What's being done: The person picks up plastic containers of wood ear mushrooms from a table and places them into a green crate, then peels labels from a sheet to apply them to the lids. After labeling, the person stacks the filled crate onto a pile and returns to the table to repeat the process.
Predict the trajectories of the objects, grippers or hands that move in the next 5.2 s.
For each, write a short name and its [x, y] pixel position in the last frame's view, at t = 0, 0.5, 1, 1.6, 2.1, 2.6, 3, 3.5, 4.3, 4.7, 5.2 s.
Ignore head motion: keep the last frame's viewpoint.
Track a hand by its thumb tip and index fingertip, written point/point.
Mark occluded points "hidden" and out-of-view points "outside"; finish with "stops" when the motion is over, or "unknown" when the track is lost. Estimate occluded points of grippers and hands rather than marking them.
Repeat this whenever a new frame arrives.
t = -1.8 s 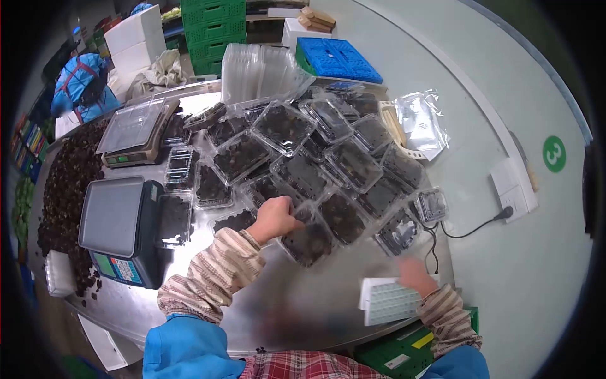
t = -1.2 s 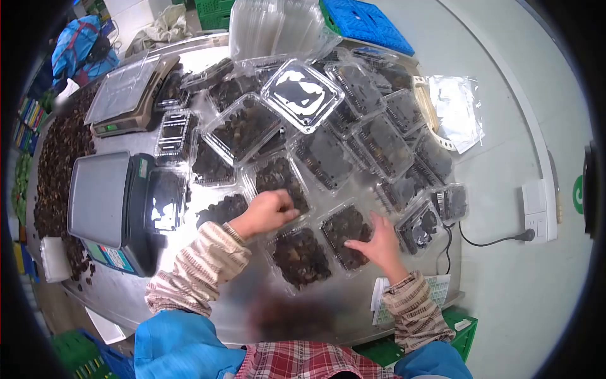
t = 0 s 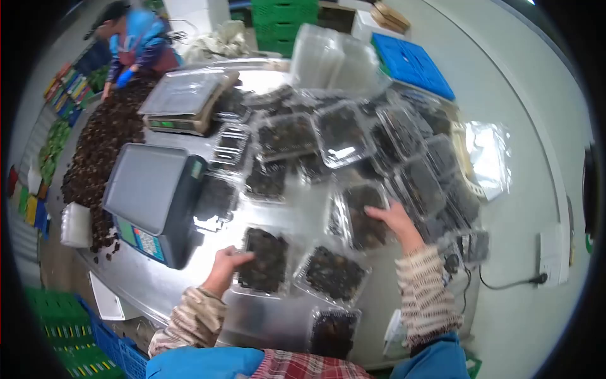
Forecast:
sheet of green and white labels: [396, 327] [396, 327] [396, 327] [396, 327] [396, 327] [396, 327] [433, 347] [421, 329] stops
clear mushroom container: [333, 334] [333, 334] [333, 334] [333, 334] [333, 334] [333, 334] [340, 339] [331, 288] [352, 240] [352, 240] [401, 371]
clear mushroom container: [333, 275] [333, 275] [345, 273] outside outside outside stops
clear mushroom container: [262, 261] [308, 281] [318, 282] outside outside hidden hidden hidden hidden hidden outside
clear mushroom container: [367, 216] [398, 232] [377, 272] outside outside outside hidden hidden hidden hidden hidden
clear mushroom container: [339, 216] [339, 216] [371, 254] outside outside outside stops
clear mushroom container: [419, 188] [419, 188] [419, 188] [419, 188] [419, 188] [419, 188] [419, 188] [419, 188] [415, 222] [314, 221] [315, 270]
clear mushroom container: [443, 267] [443, 267] [443, 267] [443, 267] [443, 267] [443, 267] [443, 267] [435, 253] [403, 287] [417, 285] [360, 288]
clear mushroom container: [431, 229] [431, 229] [431, 229] [431, 229] [431, 229] [431, 229] [431, 229] [431, 229] [431, 229] [431, 229] [346, 297]
left hand: [252, 255]/[247, 257] [294, 283]/[295, 277] [309, 284]/[312, 278] outside outside outside [343, 329]/[340, 303] [337, 263]/[319, 251] [415, 212]/[401, 200] [308, 206]/[311, 203] [296, 245]/[306, 246]
right hand: [368, 210]/[374, 200] [398, 227]/[396, 217] [382, 262]/[382, 250] outside outside outside [458, 358]/[472, 346] [404, 243]/[425, 222] [420, 275]/[434, 274] [434, 277]/[431, 273] [398, 296]/[383, 283]

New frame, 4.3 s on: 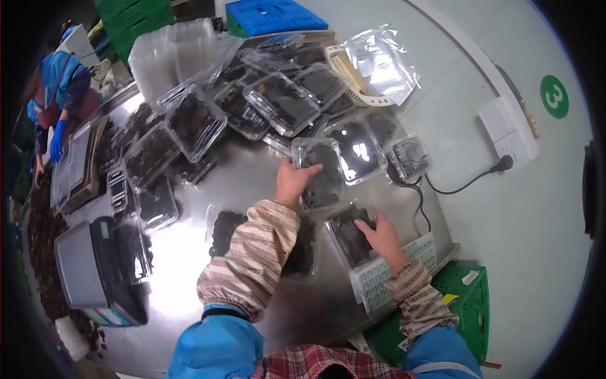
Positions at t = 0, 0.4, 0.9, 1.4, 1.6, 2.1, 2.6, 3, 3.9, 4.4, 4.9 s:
sheet of green and white labels: [390, 275] [390, 275] [390, 275] [390, 275] [390, 275] [390, 275] [390, 275] [429, 299] [445, 371] outside outside
clear mushroom container: [228, 235] [228, 235] [384, 336] [455, 361] [421, 356] [410, 352] stops
clear mushroom container: [319, 172] [207, 234] [239, 278] [462, 360] [432, 360] [410, 336] [425, 343] stops
clear mushroom container: [352, 237] [362, 231] [296, 277] [466, 370] [429, 377] outside outside hidden hidden hidden hidden
clear mushroom container: [299, 248] [299, 248] [295, 297] [463, 367] [426, 378] stops
left hand: [314, 163]/[295, 157] [194, 222]/[199, 216] [201, 267]/[216, 259] [460, 354]/[458, 347] [439, 357]/[431, 352] [417, 331]/[407, 321] [405, 285]/[404, 270] [402, 312]/[408, 299] [443, 375]/[440, 377] outside [416, 374]/[413, 377]
right hand: [358, 222]/[376, 211] [371, 220]/[368, 216] [322, 275]/[310, 259] [481, 368]/[475, 360] [439, 376]/[433, 374] outside outside [462, 353]/[483, 338] [468, 355]/[471, 350] [463, 369]/[467, 359] [439, 373]/[444, 372]

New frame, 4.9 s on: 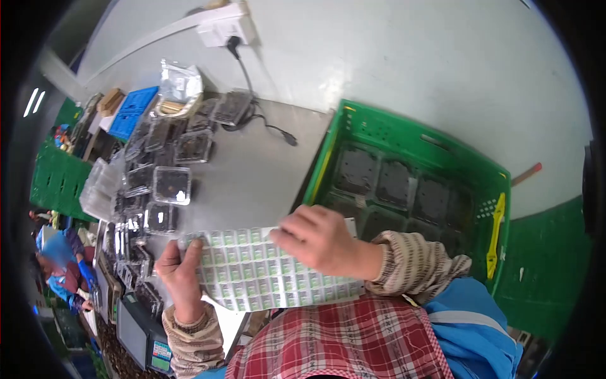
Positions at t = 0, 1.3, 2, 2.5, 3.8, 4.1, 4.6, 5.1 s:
sheet of green and white labels: [273, 267] [296, 277] [363, 273] [380, 274] [384, 268] [377, 266] [364, 264] [301, 243]
left hand: [196, 242]/[197, 246] [194, 254]/[197, 251] [289, 238]/[288, 224] [339, 252]/[332, 251] [309, 242]/[308, 244] [302, 250]/[301, 254] [288, 261]/[287, 264] [252, 261]/[248, 265]
right hand: [287, 240]/[280, 234] [429, 244]/[427, 232] [460, 232]/[461, 210] [394, 249]/[389, 228] [447, 192]/[446, 181] [428, 180]/[425, 166] [383, 161]/[377, 149] [368, 120]/[369, 117]

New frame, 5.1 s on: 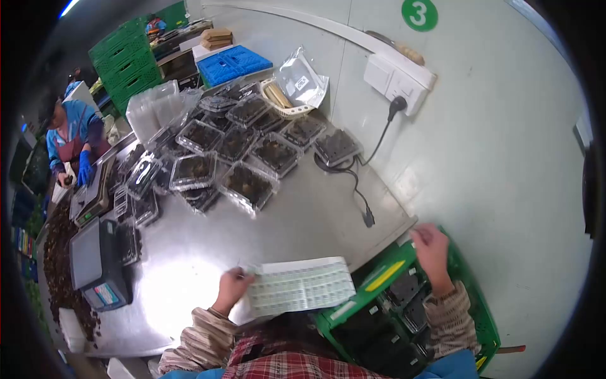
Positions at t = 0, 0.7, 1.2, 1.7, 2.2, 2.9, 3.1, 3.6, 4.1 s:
sheet of green and white labels: [295, 287] [291, 259] stops
clear mushroom container: [248, 185] [240, 170] [243, 147] [215, 189] [216, 194] [433, 270] [450, 298] [417, 280] hidden
clear mushroom container: [337, 148] [331, 142] [300, 127] [268, 145] [262, 183] [465, 321] [460, 338] [456, 351] hidden
clear mushroom container: [276, 154] [276, 154] [276, 154] [276, 154] [230, 207] [420, 290] [431, 311] stops
clear mushroom container: [303, 130] [303, 130] [303, 130] [303, 130] [265, 178] [450, 293] [454, 330] [443, 331] [443, 331]
left hand: [248, 273]/[241, 274] [240, 187]/[235, 188] [235, 162]/[237, 162] [207, 202]/[209, 200] [210, 204]/[210, 204] [410, 268]/[407, 263] [442, 294]/[433, 295] [412, 275]/[402, 270] [344, 266]/[337, 247]
right hand: [409, 233]/[412, 231] [346, 141]/[345, 142] [312, 130]/[310, 126] [285, 147]/[280, 137] [275, 176]/[276, 179] [476, 318]/[474, 298] [466, 337]/[463, 328] [462, 347]/[470, 349] [429, 310]/[448, 296]

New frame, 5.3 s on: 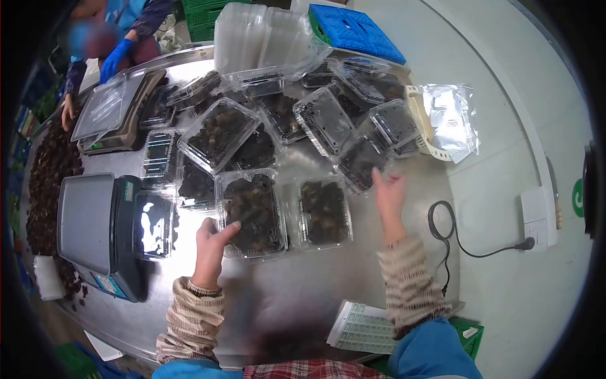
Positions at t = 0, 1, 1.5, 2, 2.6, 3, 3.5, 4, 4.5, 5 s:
sheet of green and white labels: [365, 328] [365, 328] [365, 328] [365, 328] [365, 328] [383, 325] [405, 328] [441, 375] outside outside
clear mushroom container: [251, 213] [265, 279] outside outside [404, 370] stops
clear mushroom container: [260, 227] [275, 286] outside outside stops
clear mushroom container: [323, 213] [329, 286] outside outside stops
clear mushroom container: [365, 161] [353, 280] outside outside outside hidden hidden hidden hidden hidden
left hand: [237, 225]/[229, 225] [249, 300]/[250, 280] outside outside outside/[424, 370] [353, 307]/[340, 304] [366, 309]/[354, 312] [419, 374]/[426, 373] outside outside
right hand: [365, 175]/[377, 179] [357, 287]/[351, 257] outside outside outside outside [405, 349]/[421, 337] [431, 376]/[446, 371] outside [411, 372]/[416, 369]

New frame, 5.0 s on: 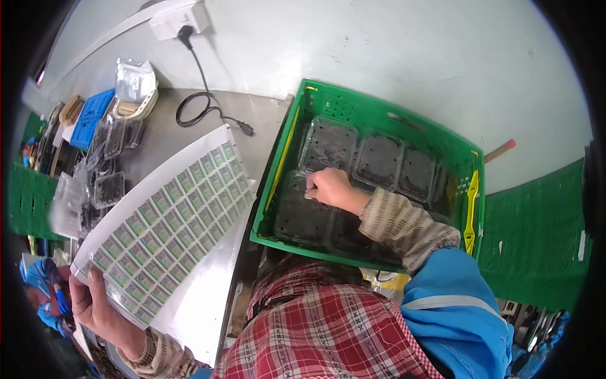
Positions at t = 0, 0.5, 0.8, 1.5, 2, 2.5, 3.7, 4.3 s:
sheet of green and white labels: [166, 227] [267, 244] [321, 232] [356, 236] [358, 239] [354, 244] [337, 250] [348, 254]
left hand: [88, 273]/[87, 260] [141, 251]/[143, 241] [206, 222]/[210, 213] [262, 219]/[259, 219] [257, 221]/[253, 225] [254, 222]/[252, 222] [264, 219]/[265, 222] [274, 223]/[275, 226]
right hand: [308, 195]/[317, 184] [371, 188]/[374, 173] [390, 192]/[382, 176] [410, 217]/[409, 214] [416, 224]/[417, 213] [416, 221]/[422, 209] [416, 217]/[415, 216] [444, 232]/[446, 219]

